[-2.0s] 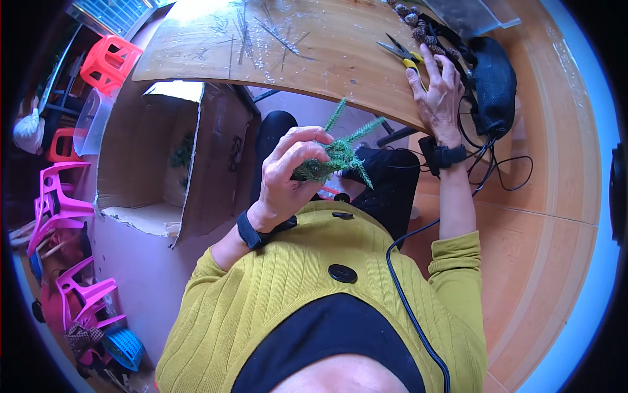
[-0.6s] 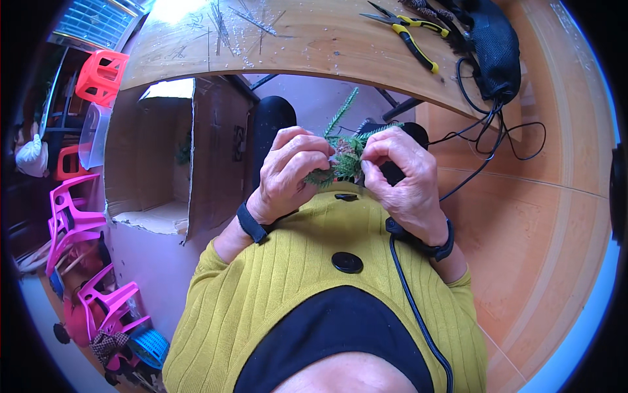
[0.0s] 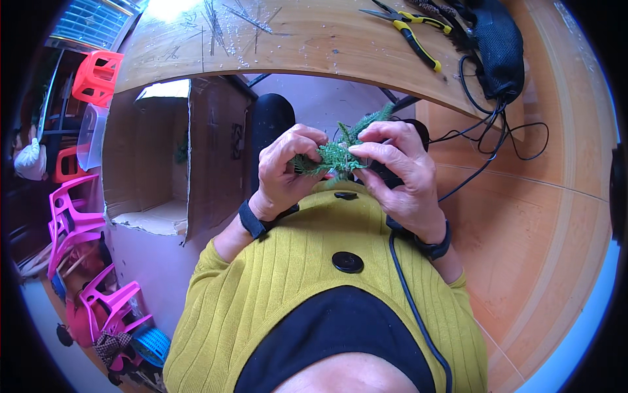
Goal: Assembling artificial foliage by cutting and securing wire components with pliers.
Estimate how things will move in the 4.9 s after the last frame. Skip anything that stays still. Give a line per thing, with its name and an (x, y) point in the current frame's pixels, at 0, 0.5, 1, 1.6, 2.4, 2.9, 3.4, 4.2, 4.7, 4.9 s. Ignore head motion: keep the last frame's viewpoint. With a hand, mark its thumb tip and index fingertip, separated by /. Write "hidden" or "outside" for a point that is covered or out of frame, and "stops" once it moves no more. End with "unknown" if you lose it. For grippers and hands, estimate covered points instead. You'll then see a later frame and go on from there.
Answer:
green artificial pine sprig: (339, 155) (342, 149) (343, 150) (346, 161) (349, 151) (351, 160) (356, 160) (355, 154) (347, 163) (345, 166)
left hand: (330, 163)/(315, 154) (327, 164)/(325, 151) (327, 172)/(329, 163) (330, 173)/(333, 170) (333, 161)/(322, 155) (336, 170)/(326, 164) (347, 179)/(348, 160) (344, 169)/(342, 160) (330, 150)/(331, 151) (330, 155)/(330, 157)
right hand: (369, 162)/(366, 146) (361, 165)/(364, 148) (361, 165)/(361, 150) (356, 159)/(355, 146) (364, 170)/(376, 155) (366, 174)/(375, 156) (369, 175)/(369, 163) (367, 168)/(367, 155) (368, 152)/(365, 139) (363, 159)/(359, 148)

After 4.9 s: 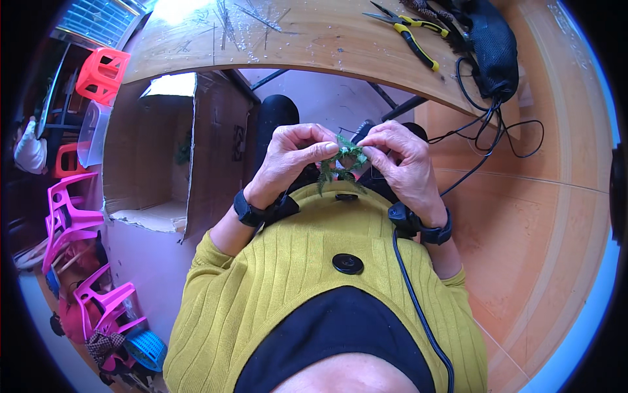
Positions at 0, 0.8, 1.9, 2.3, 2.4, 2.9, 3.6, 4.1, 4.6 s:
green artificial pine sprig: (346, 157) (172, 135) hidden hidden hidden hidden hidden hidden hidden
left hand: (332, 147)/(332, 149) (155, 161)/(162, 158) (294, 130)/(285, 104) (295, 125)/(287, 100) (301, 123)/(293, 98) (299, 122)/(290, 97) (290, 123)/(279, 103) (294, 120)/(288, 108) (295, 119)/(289, 107)
right hand: (364, 151)/(360, 140) (414, 166)/(409, 159) (421, 376)/(414, 363) outside unknown

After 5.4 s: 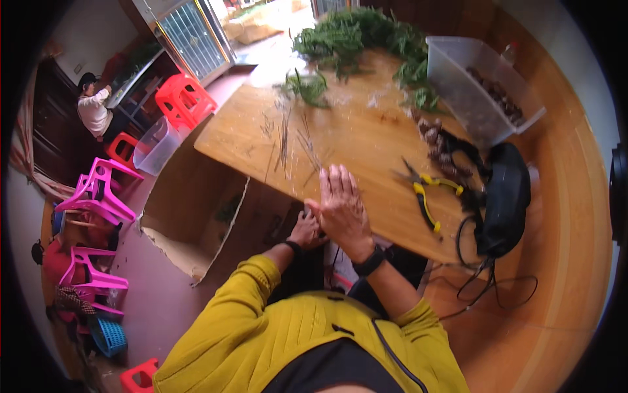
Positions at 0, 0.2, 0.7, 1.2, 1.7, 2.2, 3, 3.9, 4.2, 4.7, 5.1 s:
small brown pine cone: hidden hidden hidden hidden hidden hidden (451, 163) (358, 286) (354, 293) (354, 289) (352, 273)
thin metal wire: hidden hidden hidden hidden (313, 192) hidden hidden hidden hidden hidden (364, 279)
left hand: (330, 234)/(331, 216) (337, 236)/(339, 219) (337, 235)/(338, 223) (335, 233)/(336, 221) (335, 229)/(335, 220) (333, 232)/(332, 224) (330, 232)/(330, 223) (350, 289)/(365, 273) (349, 298)/(363, 285) (350, 294)/(360, 281) (348, 278)/(354, 266)
right hand: (308, 199)/(326, 170) (322, 195)/(335, 170) (330, 211)/(338, 185) (321, 208)/(323, 186) (315, 206)/(317, 194) (329, 172)/(328, 162) (454, 166)/(458, 164) (363, 296)/(368, 283) (360, 299)/(363, 290) (361, 293)/(362, 287) (376, 291)/(376, 282)

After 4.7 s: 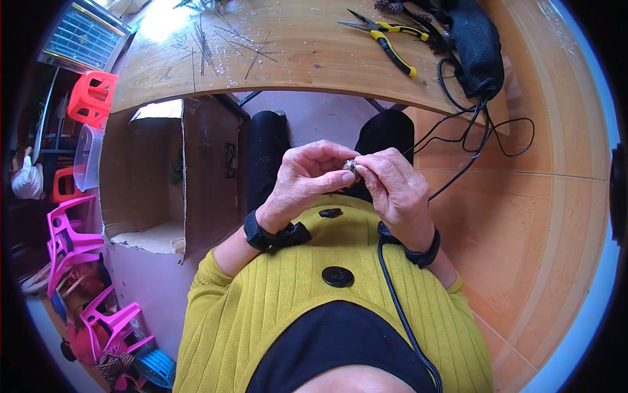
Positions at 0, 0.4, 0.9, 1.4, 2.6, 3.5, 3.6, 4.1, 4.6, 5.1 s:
small brown pine cone: (351, 167) (339, 151) (333, 140) (339, 138) (338, 140) (341, 146) (340, 147) (335, 143) (337, 151) (335, 151)
thin metal wire: hidden (357, 152) (349, 166) (348, 142) (340, 135) (346, 145) (346, 146) (338, 141) (335, 141) (332, 140)
left hand: (349, 175)/(354, 155) (337, 158)/(338, 141) (333, 148)/(329, 127) (337, 149)/(332, 130) (339, 151)/(330, 133) (337, 148)/(334, 133) (338, 150)/(338, 134) (335, 150)/(336, 135) (338, 162)/(339, 140) (337, 166)/(337, 140)
right hand: (361, 168)/(361, 158) (376, 161)/(373, 150) (355, 150)/(353, 147) (355, 148)/(355, 145) (344, 151)/(347, 146) (348, 150)/(352, 145) (348, 150)/(351, 145) (350, 153)/(348, 153) (348, 157)/(345, 166) (348, 154)/(344, 166)

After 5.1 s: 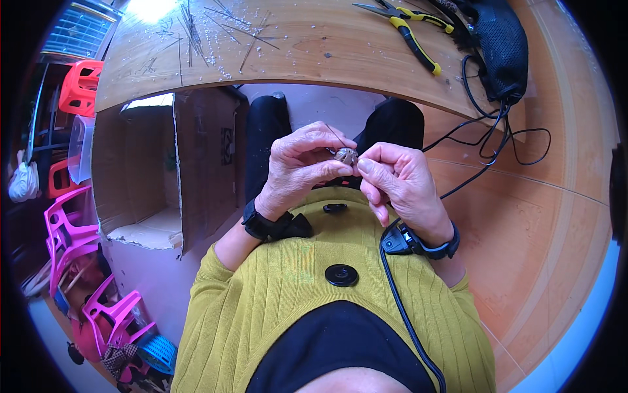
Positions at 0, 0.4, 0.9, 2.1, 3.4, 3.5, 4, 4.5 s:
small brown pine cone: (346, 156) (342, 146) (349, 165) (350, 188) (355, 181) (353, 180) (349, 179) (351, 175)
thin metal wire: (343, 143) (339, 137) (357, 161) (361, 187) (363, 174) (362, 173) stops
left hand: (348, 173)/(349, 143) (344, 160)/(342, 135) (352, 175)/(355, 155) (354, 200)/(363, 180) (352, 191)/(359, 173) (351, 191)/(359, 173) (348, 191)/(354, 175) (352, 185)/(358, 168)
right hand: (362, 161)/(356, 173) (355, 166)/(353, 171) (364, 166)/(359, 181) (359, 173)/(357, 166) (367, 155)/(370, 157) (368, 152)/(369, 155) (367, 150)/(365, 153) (372, 145)/(371, 150)

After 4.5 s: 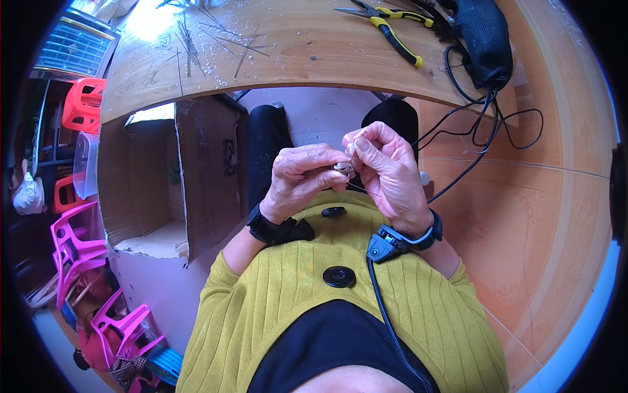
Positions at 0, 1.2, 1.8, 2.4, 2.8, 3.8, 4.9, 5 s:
yellow and black needle-nose pliers: (379, 17) (379, 17) (379, 17) (378, 19) (399, 35) (371, 166) stops
small brown pine cone: (343, 170) (327, 153) (328, 148) (309, 141) (295, 128) (307, 141) (314, 131) (315, 130)
thin metal wire: (351, 162) (338, 138) (337, 134) (311, 127) (297, 111) (313, 129) (321, 124) (323, 120)
left hand: (345, 179)/(349, 162) (332, 162)/(337, 144) (328, 152)/(338, 146) (306, 146)/(317, 136) (288, 134)/(305, 122) (304, 147)/(315, 130) (312, 141)/(307, 121) (312, 137)/(309, 122)
right hand: (359, 139)/(359, 143) (333, 155)/(328, 137) (378, 138)/(368, 129) (391, 43)/(390, 3) (413, 60)/(392, 19) (388, 183)/(361, 141) (374, 189)/(362, 148) (369, 195)/(360, 149)

